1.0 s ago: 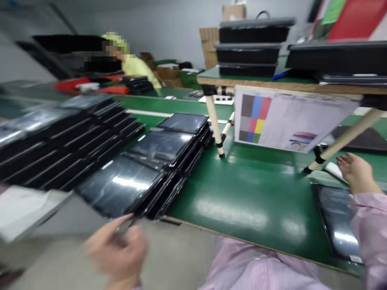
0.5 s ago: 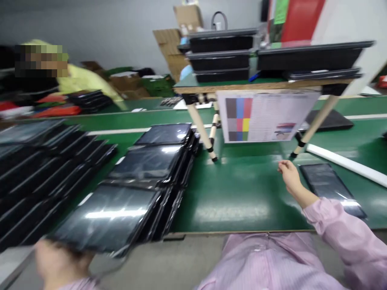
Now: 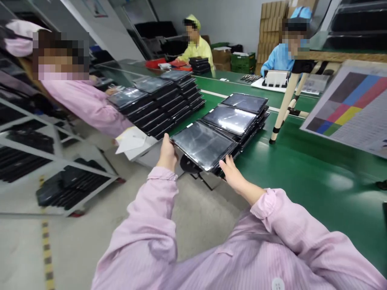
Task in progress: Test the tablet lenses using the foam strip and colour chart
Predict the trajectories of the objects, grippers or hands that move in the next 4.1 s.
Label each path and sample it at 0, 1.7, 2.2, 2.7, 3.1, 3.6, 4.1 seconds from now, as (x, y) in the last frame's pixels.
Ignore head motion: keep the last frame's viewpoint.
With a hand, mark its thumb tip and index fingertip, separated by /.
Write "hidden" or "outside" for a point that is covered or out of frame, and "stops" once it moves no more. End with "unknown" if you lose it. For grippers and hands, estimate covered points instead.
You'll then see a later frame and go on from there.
tray of three black tablets: (230, 120) (294, 190) (311, 197) (305, 196) (310, 198) (308, 205) (308, 205)
left hand: (172, 127)/(181, 132) (224, 158)/(217, 157) (265, 172)/(260, 165) (279, 164)/(278, 161) (284, 164)/(286, 158) (319, 180)/(315, 177) (326, 185)/(323, 177)
right hand: (215, 160)/(221, 151) (372, 207)/(366, 199) (371, 210)/(378, 202) (361, 214)/(373, 208) (363, 214)/(377, 208) outside outside

